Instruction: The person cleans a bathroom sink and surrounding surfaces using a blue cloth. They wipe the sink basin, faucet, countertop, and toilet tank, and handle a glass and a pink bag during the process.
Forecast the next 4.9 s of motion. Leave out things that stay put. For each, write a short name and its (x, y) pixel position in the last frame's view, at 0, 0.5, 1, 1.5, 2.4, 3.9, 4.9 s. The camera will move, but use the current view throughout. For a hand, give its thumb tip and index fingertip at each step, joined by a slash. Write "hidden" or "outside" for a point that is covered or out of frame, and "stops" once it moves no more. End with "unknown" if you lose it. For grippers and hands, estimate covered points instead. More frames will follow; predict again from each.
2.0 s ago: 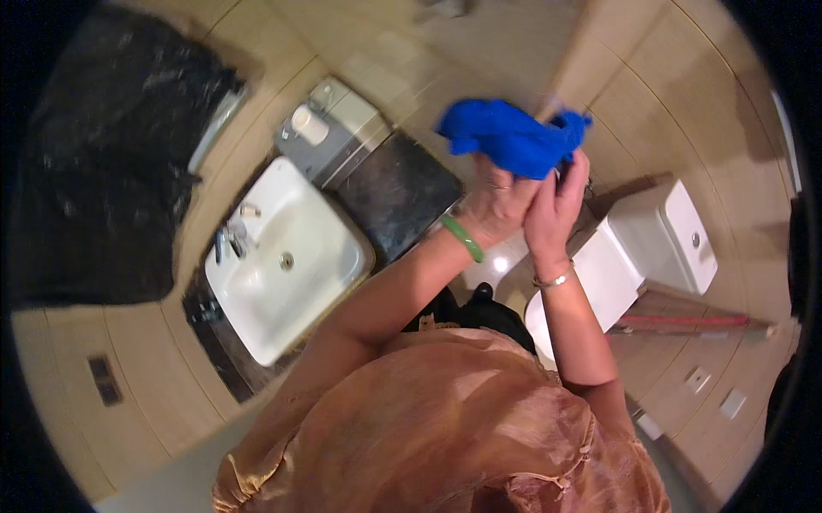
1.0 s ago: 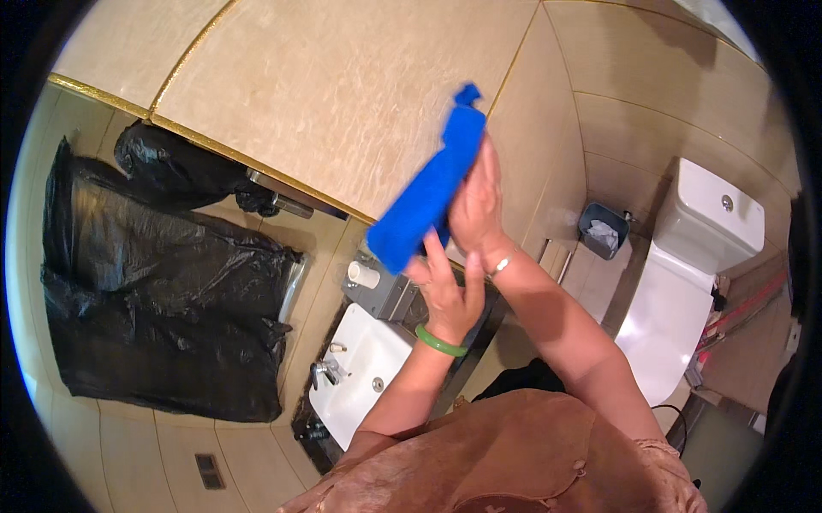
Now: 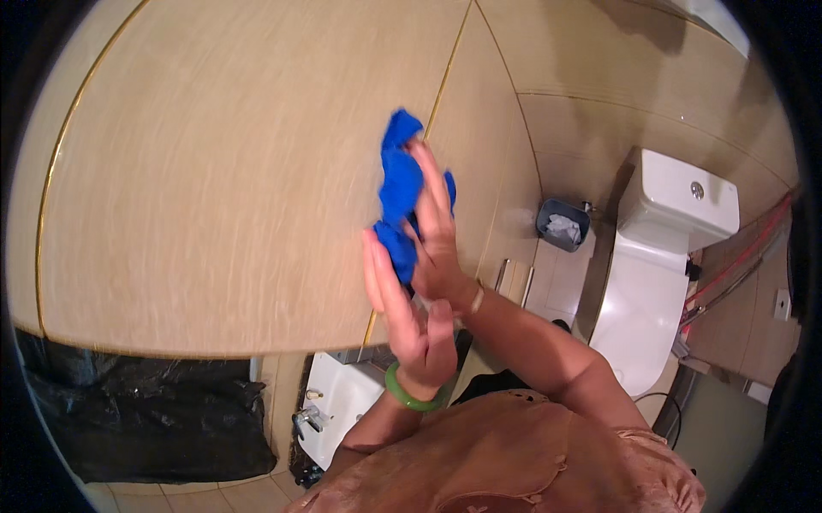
blue cloth: (402, 190) (444, 127) (454, 125) (462, 171) (465, 249) (430, 293) (637, 245)
left hand: (439, 293)/(375, 241) (505, 235)/(462, 183) (508, 212)/(474, 166) (520, 231)/(498, 184) (418, 350)/(412, 336) (397, 325)/(387, 315) (614, 225)/(608, 213)
right hand: (394, 208)/(413, 148) (448, 134)/(446, 93) (460, 128)/(470, 93) (466, 172)/(479, 143) (465, 249)/(484, 219) (421, 305)/(443, 265) (659, 239)/(665, 234)

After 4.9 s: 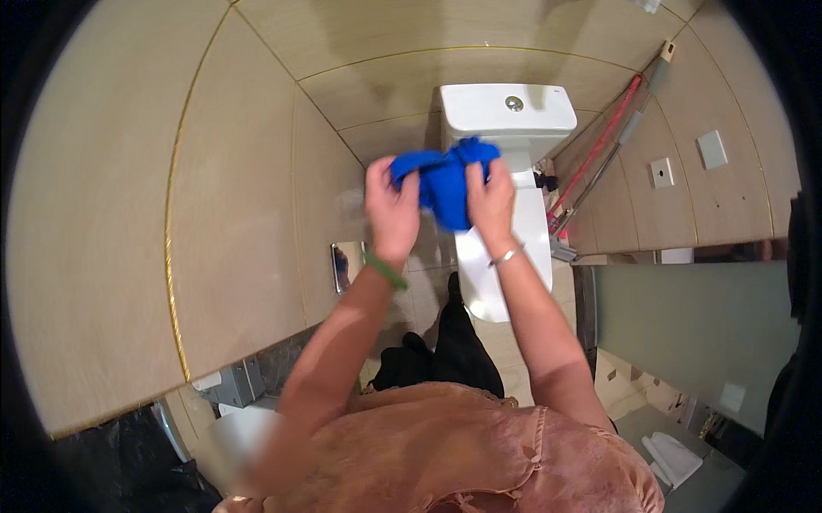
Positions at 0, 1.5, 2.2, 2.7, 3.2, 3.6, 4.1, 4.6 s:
blue cloth: (446, 180) (474, 125) (454, 110) (487, 102) (528, 113) (511, 90) (550, 92) (527, 110)
left hand: (411, 171)/(401, 162) (473, 148)/(469, 122) (440, 120)/(442, 108) (487, 120)/(484, 96) (506, 130)/(497, 103) stops
right hand: (470, 164)/(478, 157) (484, 133)/(482, 116) (450, 124)/(465, 101) (486, 122)/(486, 105) (532, 124)/(544, 109) (522, 104)/(527, 87) (544, 106)/(555, 94) (531, 127)/(541, 111)

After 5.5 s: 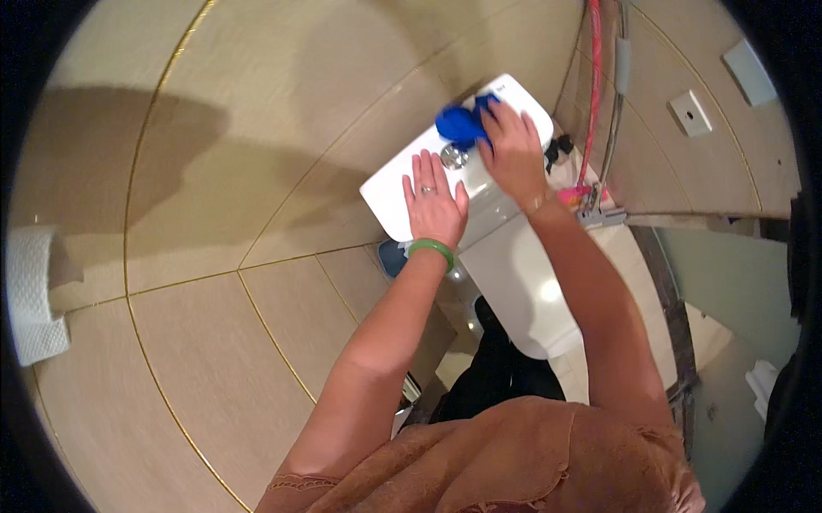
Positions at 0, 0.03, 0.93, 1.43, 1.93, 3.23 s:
blue cloth: (465, 123) (469, 108) (495, 191) (529, 119) (509, 118) (513, 179)
left hand: (459, 184)/(434, 154) (460, 184)/(435, 154) (447, 183)/(427, 152) (439, 188)/(422, 158) (438, 190)/(417, 161) (445, 184)/(425, 155)
right hand: (486, 139)/(487, 107) (487, 126)/(489, 94) (486, 187)/(497, 185) (540, 106)/(525, 108) (516, 116)/(501, 113) (512, 174)/(506, 176)

